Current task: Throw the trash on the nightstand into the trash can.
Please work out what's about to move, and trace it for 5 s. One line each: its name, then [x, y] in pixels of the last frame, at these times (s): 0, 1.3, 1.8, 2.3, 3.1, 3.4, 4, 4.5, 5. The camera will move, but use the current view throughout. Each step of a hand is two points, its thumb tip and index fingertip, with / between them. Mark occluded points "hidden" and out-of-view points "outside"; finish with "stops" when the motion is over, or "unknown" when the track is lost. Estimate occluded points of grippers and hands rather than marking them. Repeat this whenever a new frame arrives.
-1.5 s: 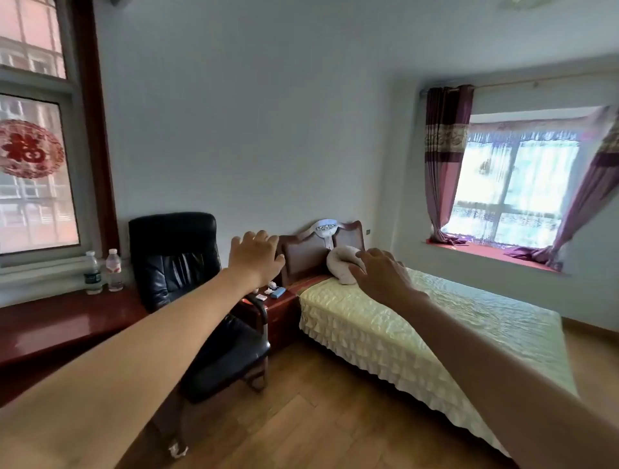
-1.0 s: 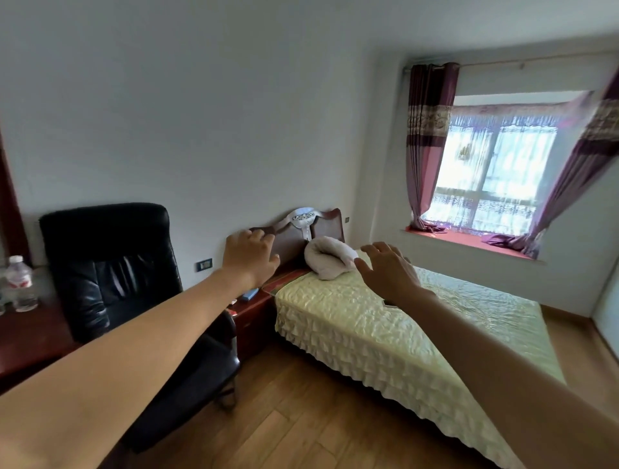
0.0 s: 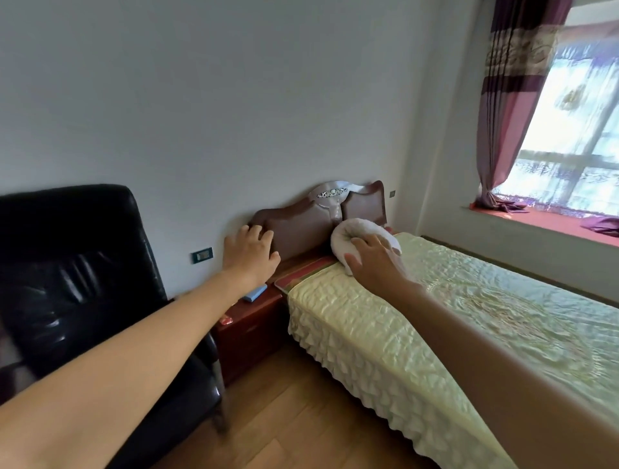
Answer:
red snack wrapper: [224, 320] [224, 320] [224, 320] [224, 320] [224, 320] [224, 320] [210, 305] [210, 288] [211, 249]
crumpled white tissue: [243, 289] [243, 289] [243, 289] [243, 289] [243, 289] [241, 291] [243, 290] [238, 274] [232, 240]
left hand: [276, 249]/[269, 229] [265, 222]/[259, 218] [245, 238]/[238, 235] [227, 256]/[218, 254] [224, 307]/[212, 307] [225, 311]/[210, 309] [220, 313]/[210, 309] [218, 298]/[209, 294] [220, 262]/[210, 255]
right hand: [348, 253]/[354, 240] [295, 210]/[295, 206] [269, 225]/[267, 223] [247, 244]/[244, 243] [244, 290]/[240, 286] [243, 291]/[238, 289] [244, 292]/[240, 289] [239, 275]/[235, 272] [233, 243]/[228, 238]

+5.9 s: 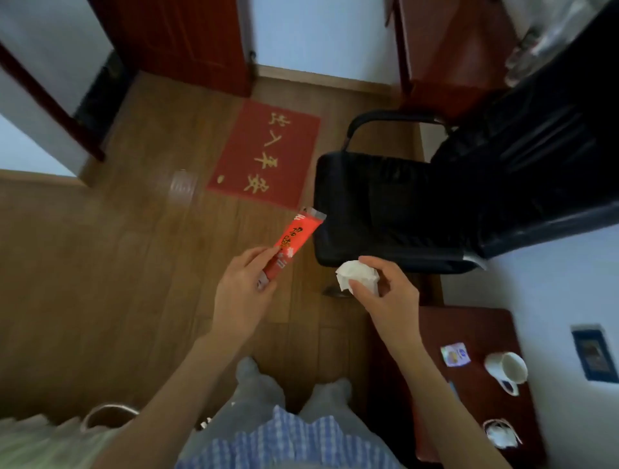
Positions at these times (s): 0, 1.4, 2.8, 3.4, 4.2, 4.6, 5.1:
red snack wrapper: [291, 243] outside outside outside outside outside outside
crumpled white tissue: [357, 277] outside outside outside outside outside outside
left hand: [273, 279]/[275, 247] outside outside outside outside outside outside
right hand: [352, 283]/[361, 259] outside outside outside outside outside outside

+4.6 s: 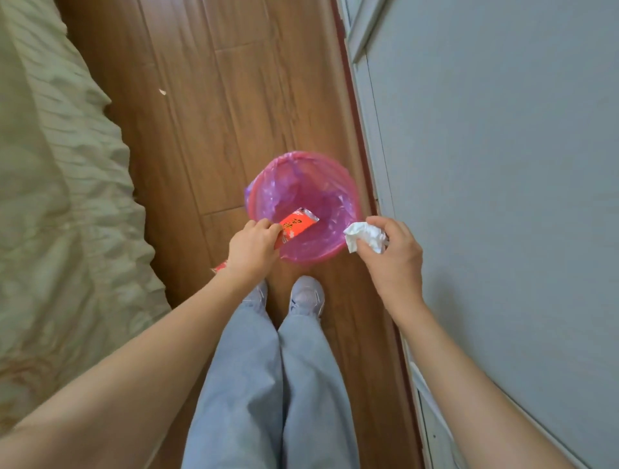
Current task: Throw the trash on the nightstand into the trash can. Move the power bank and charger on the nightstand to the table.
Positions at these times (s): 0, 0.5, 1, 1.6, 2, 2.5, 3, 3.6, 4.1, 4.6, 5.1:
crumpled white tissue: [365, 237] [351, 230] [312, 221] [312, 221] [312, 221] [312, 221] [312, 221] hidden hidden hidden hidden
left hand: [278, 244]/[277, 232] [269, 215]/[267, 194] [251, 221]/[246, 199] unknown
right hand: [356, 240]/[365, 221] [337, 228]/[348, 211] [299, 222]/[319, 201] unknown

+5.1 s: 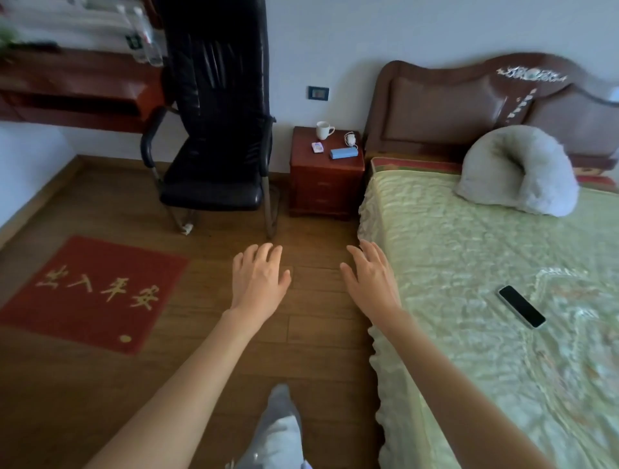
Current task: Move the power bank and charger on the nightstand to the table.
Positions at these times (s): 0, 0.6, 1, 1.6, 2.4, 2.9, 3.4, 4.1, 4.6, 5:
blue power bank: [343, 153] [343, 153] [343, 153] [343, 153] [343, 153] [343, 153] [345, 150] [334, 134] [331, 134] [326, 116]
white charger with coiled cable: [350, 139] [350, 139] [350, 139] [350, 139] [350, 139] [350, 139] [350, 139] [350, 139] [348, 139] [348, 114]
left hand: [286, 269]/[276, 247] [293, 174]/[288, 161] [311, 133]/[308, 124] [315, 104]/[312, 97] [331, 114]/[328, 110] [343, 147]/[338, 143] [344, 155]/[340, 148] [336, 139]/[327, 134] [333, 140]/[324, 134] [330, 121]/[321, 115]
right hand: [345, 263]/[352, 245] [341, 170]/[348, 164] [354, 130]/[360, 126] [353, 103]/[358, 102] [363, 113]/[363, 109] [361, 136]/[362, 138] [361, 143]/[363, 146] [343, 142]/[349, 135] [346, 143]/[348, 139] [344, 118]/[345, 113]

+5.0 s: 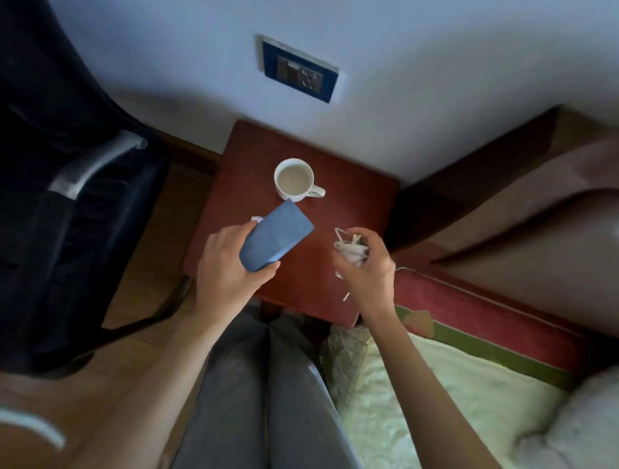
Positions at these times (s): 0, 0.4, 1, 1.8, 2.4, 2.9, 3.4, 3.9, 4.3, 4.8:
blue power bank: [275, 236] [170, 265] outside outside hidden hidden hidden hidden hidden outside
white charger with coiled cable: [352, 251] [300, 281] outside outside hidden hidden hidden hidden hidden outside
left hand: [279, 265]/[258, 224] [182, 315]/[121, 260] outside unknown
right hand: [336, 255]/[347, 235] [276, 290]/[288, 258] outside outside unknown

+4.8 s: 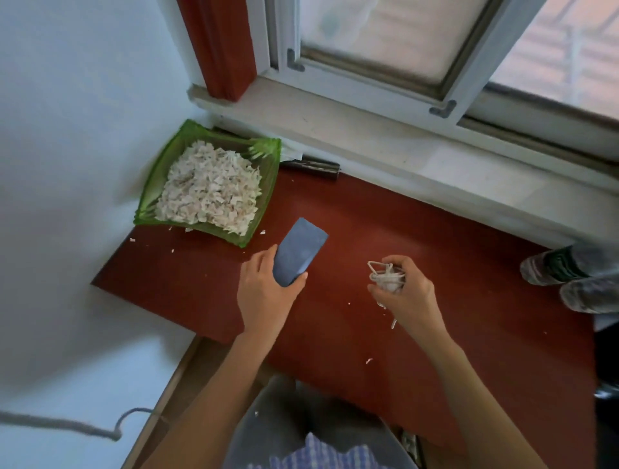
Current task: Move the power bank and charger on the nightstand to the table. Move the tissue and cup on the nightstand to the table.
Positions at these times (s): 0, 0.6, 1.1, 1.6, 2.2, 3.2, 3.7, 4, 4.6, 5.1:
blue power bank: [299, 251] [298, 221] [293, 220] [290, 225] [290, 225] [290, 225] [290, 225] [290, 225] hidden hidden
white charger with coiled cable: [388, 279] [383, 246] [374, 249] [364, 224] [330, 204] [342, 209] [342, 209] [342, 209] hidden hidden
left hand: [303, 274]/[275, 248] [308, 231]/[281, 216] [304, 228]/[277, 215] [314, 234]/[306, 211] [280, 214]/[274, 195] [348, 271]/[354, 249] [425, 442]/[442, 405] outside outside outside
right hand: [369, 288]/[380, 264] [368, 250]/[380, 230] [359, 252]/[371, 233] [351, 231]/[364, 212] [326, 217]/[331, 190] [418, 306]/[440, 297] outside outside unknown

